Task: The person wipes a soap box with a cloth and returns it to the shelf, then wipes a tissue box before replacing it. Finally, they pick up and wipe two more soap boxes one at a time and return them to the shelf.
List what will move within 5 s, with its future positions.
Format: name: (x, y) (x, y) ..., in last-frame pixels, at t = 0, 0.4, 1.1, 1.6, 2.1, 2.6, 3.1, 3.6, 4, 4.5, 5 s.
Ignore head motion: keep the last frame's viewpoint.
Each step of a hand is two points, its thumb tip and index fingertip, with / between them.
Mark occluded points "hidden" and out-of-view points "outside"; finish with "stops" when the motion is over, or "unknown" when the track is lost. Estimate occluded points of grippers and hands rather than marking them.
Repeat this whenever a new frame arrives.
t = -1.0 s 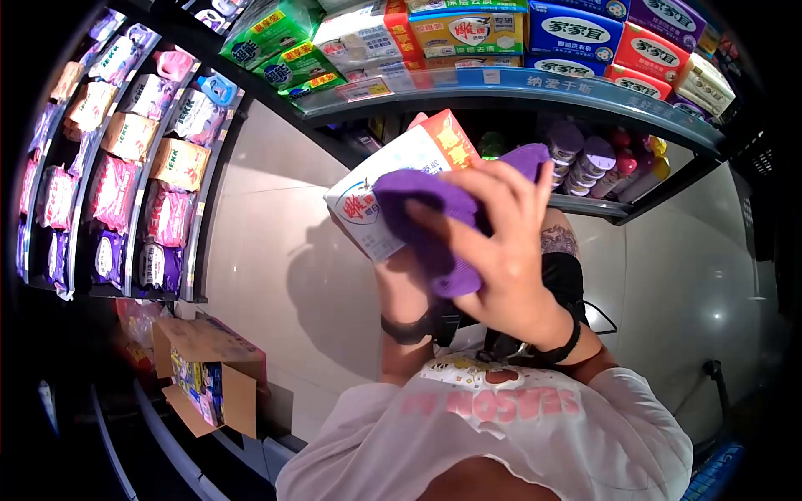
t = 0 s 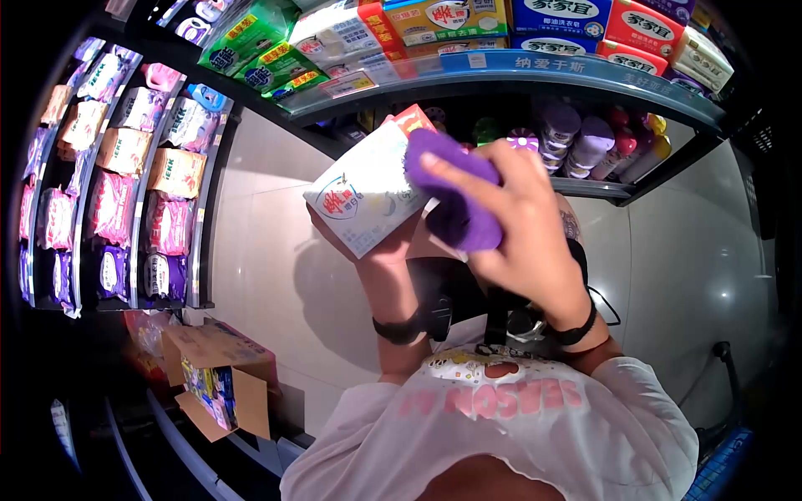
white soap box with red-orange band: (375, 183) (393, 170) (383, 175) (380, 157) (399, 179) (384, 184) (397, 188) (392, 194) (387, 175) (427, 185) (426, 187)
purple cloth: (459, 192) (404, 244) (426, 216) (430, 200) (466, 186) (500, 147) (451, 226) (471, 193) (472, 223) (494, 265) (480, 252)
left hand: (310, 200)/(353, 149) (337, 240)/(393, 193) (336, 201)/(378, 168) (325, 186)/(354, 130) (348, 202)/(309, 160) (431, 208)/(354, 149) (436, 206)/(377, 165) (432, 211)/(378, 162) (401, 202)/(382, 166) (381, 192)/(415, 171) (377, 197)/(433, 159)
right hand: (460, 229)/(434, 165) (414, 284)/(388, 226) (434, 253)/(405, 195) (440, 229)/(411, 170) (485, 161)/(444, 143) (480, 153)/(475, 128) (436, 263)/(424, 200) (451, 223)/(452, 190) (463, 253)/(446, 191) (483, 301)/(453, 237) (465, 288)/(447, 222)

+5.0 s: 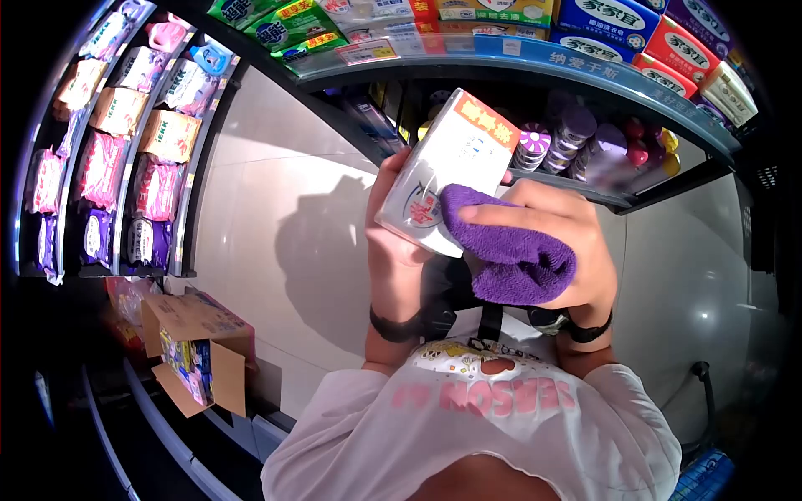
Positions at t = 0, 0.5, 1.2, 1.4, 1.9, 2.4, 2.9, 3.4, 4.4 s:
white soap box with red-orange band: (450, 169) (431, 163) (435, 173) (443, 184) (446, 193) (401, 182) (447, 165) (440, 174) (353, 43)
purple cloth: (508, 248) (497, 250) (537, 242) (484, 253) (525, 180) (501, 228) (537, 191) (503, 219) (459, 131)
left hand: (395, 173)/(460, 140) (394, 179)/(442, 116) (369, 171)/(409, 138) (383, 195)/(414, 150) (428, 194)/(411, 108) (392, 185)/(380, 136) (376, 174)/(396, 132) (402, 178)/(405, 128) (356, 100)/(257, 52)
right hand: (485, 284)/(477, 211) (473, 287)/(464, 215) (501, 278)/(495, 201) (467, 278)/(452, 219) (494, 201)/(494, 137) (472, 251)/(452, 190) (516, 194)/(516, 153) (471, 238)/(470, 182) (431, 84)/(425, 44)

